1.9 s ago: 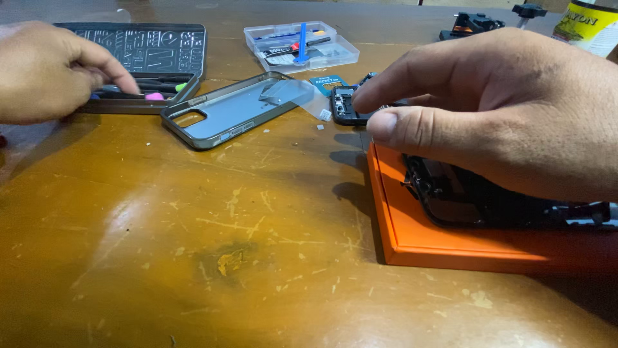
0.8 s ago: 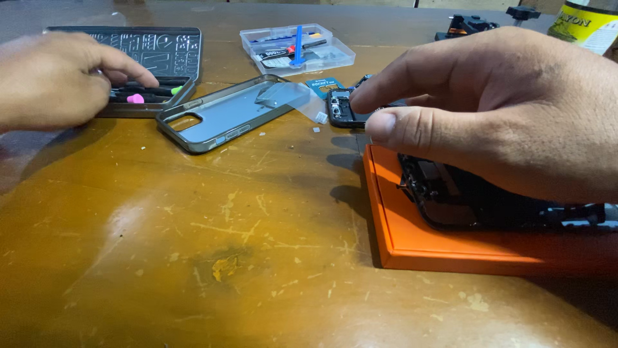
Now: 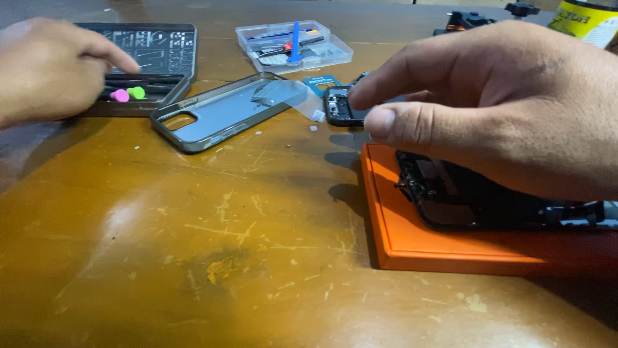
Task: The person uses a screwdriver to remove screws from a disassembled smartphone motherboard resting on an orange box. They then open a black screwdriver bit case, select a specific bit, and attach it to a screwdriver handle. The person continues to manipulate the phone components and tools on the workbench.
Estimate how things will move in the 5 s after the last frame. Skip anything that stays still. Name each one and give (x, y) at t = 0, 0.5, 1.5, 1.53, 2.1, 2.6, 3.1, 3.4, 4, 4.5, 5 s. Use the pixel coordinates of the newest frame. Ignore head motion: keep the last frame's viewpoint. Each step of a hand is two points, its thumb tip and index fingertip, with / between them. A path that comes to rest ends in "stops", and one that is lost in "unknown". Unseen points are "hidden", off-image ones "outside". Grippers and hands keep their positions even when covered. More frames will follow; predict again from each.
pink-capped screwdriver: (106, 96) (106, 96) (106, 96) (106, 96) (106, 96) (106, 96) (106, 96) (106, 96) (106, 96) (135, 86) (157, 83)
green-capped screwdriver: (122, 91) (122, 91) (122, 91) (122, 91) (122, 91) (122, 91) (122, 91) (122, 91) (122, 91) (138, 77) (153, 74)
left hand: (91, 62)/(122, 69) (81, 54)/(104, 58) (73, 51)/(81, 43) (75, 54)/(82, 46) (109, 63)/(102, 62) (104, 64)/(90, 59) (92, 73)/(79, 70) (70, 94)/(72, 101) (53, 115)/(81, 133) (46, 126)/(85, 148) (25, 118)/(84, 144)
right hand: (386, 126)/(365, 104) (393, 125)/(369, 105) (398, 121)/(377, 99) (398, 120)/(377, 99) (392, 122)/(372, 102) (388, 141)/(358, 119) (401, 141)/(367, 114) (405, 141)/(376, 112) (402, 138)/(375, 110) (401, 142)/(371, 116) (403, 148)/(370, 116)

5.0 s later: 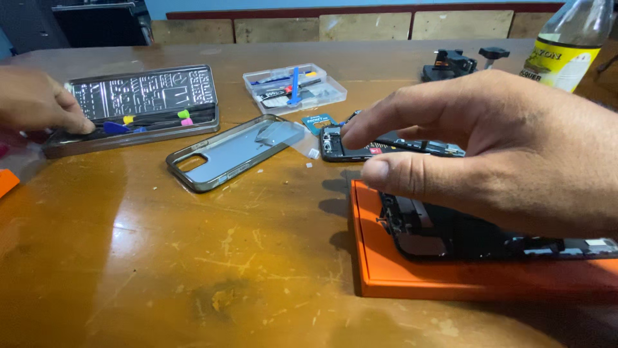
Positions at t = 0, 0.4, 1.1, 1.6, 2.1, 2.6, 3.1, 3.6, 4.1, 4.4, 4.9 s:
black precision screwdriver: hidden hidden hidden hidden hidden (384, 120) (385, 121) (386, 123) (391, 119) (411, 83) (428, 84)
left hand: (52, 155)/(102, 176) (89, 119)/(94, 133) (310, 107)/(299, 121) (354, 127)/(346, 137) (360, 125)/(347, 136) (355, 132)/(347, 144) (359, 120)/(351, 127) (352, 134)/(344, 144) (363, 138)/(361, 136) (379, 112)/(379, 109) (398, 117)/(402, 108)
right hand: (381, 178)/(356, 149) (385, 170)/(355, 143) (382, 128)/(375, 113) (385, 117)/(386, 103) (394, 116)/(380, 107) (392, 120)/(385, 110) (394, 118)/(383, 109) (402, 127)/(397, 116) (412, 107)/(409, 109) (444, 58)/(429, 70) (438, 56)/(432, 70)

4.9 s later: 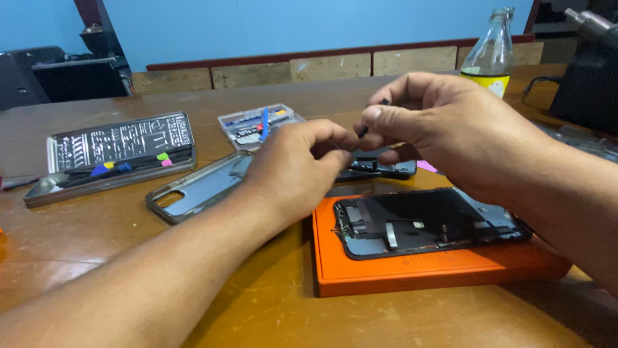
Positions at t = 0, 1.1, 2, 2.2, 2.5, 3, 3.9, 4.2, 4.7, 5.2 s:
black precision screwdriver: (367, 128) (377, 110) (365, 134) (364, 144) (360, 151) (355, 154) (355, 158) stops
left hand: (350, 156)/(354, 147) (353, 122)/(360, 119) (359, 254)/(344, 181) (355, 250)/(337, 193) (355, 251)/(332, 197) stops
right hand: (370, 107)/(370, 116) (392, 100)/(373, 100) (378, 110)/(371, 98) (374, 116)/(363, 102) (369, 132)/(358, 116) (361, 131)/(350, 119) (358, 142)/(348, 126) (353, 140)/(340, 126) (352, 142)/(343, 126) (348, 146)/(339, 126)

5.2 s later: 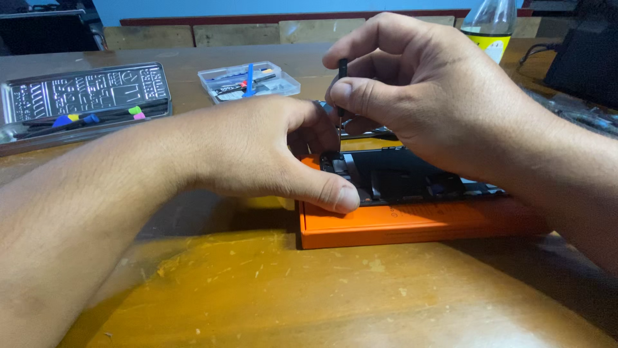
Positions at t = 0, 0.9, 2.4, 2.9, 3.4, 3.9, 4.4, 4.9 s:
black precision screwdriver: (342, 106) (398, 96) hidden (358, 102) (367, 108) (365, 109) (352, 123) (354, 112)
left hand: (345, 207)/(325, 155) (345, 176)/(334, 154) (323, 150)/(312, 145) (366, 201)/(333, 155) (352, 176)/(340, 159) (312, 175)/(316, 163) (328, 186)/(323, 163) (323, 182)/(320, 164)
right hand: (340, 90)/(331, 69) outside/(332, 67) (373, 92)/(353, 92) (372, 57)/(346, 61) (378, 72)/(360, 69) (376, 74)/(355, 76) (368, 86)/(340, 87) (369, 74)/(340, 74)

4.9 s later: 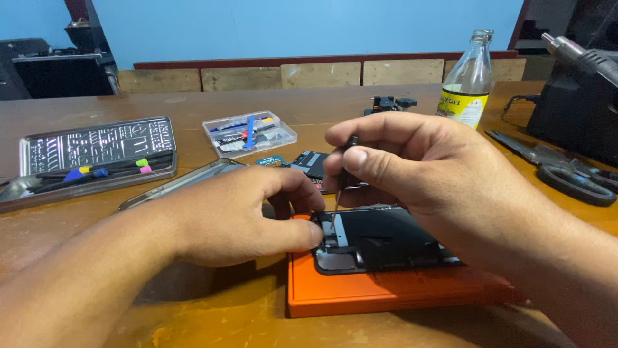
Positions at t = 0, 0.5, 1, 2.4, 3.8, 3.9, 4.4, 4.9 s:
black precision screwdriver: (343, 179) (337, 179) (349, 178) (350, 181) (347, 166) (345, 167) (349, 158) (348, 163)
flat orange box: (401, 259) (401, 259) (401, 259) (403, 255) (386, 223) stops
black phone screen assembly: (393, 240) (393, 240) (393, 240) (396, 237) (380, 211) stops
left hand: (315, 239)/(313, 217) (304, 247)/(307, 227) (323, 271)/(312, 216) (325, 278)/(315, 208) (345, 268)/(325, 188) (352, 266)/(327, 184) (350, 265)/(327, 187) (348, 272)/(321, 192)
right hand: (355, 149)/(330, 144) (350, 150)/(324, 143) (362, 147)/(337, 140) (368, 159)/(350, 144) (352, 141)/(339, 132) (349, 142)/(335, 133) (352, 136)/(340, 126) (353, 143)/(340, 123)

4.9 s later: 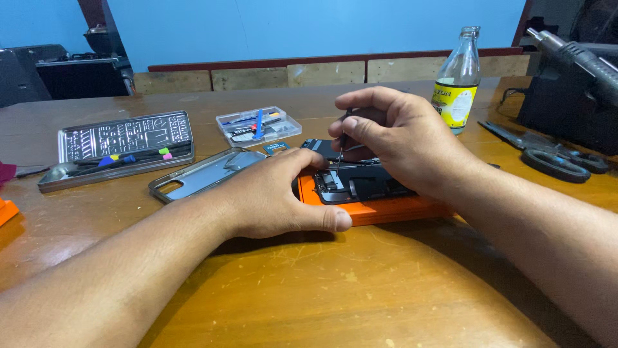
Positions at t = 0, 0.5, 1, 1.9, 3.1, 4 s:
black precision screwdriver: (344, 139) (335, 148) (333, 151) (330, 153) (327, 154) (332, 152)
left hand: (344, 227)/(322, 167) (345, 228)/(324, 172) (343, 226)/(329, 177) (333, 203)/(323, 172) stops
right hand: (347, 121)/(336, 105) (340, 128)/(322, 115) (338, 130)/(323, 123) (328, 135)/(322, 124) (327, 138)/(313, 121) (333, 133)/(318, 118)

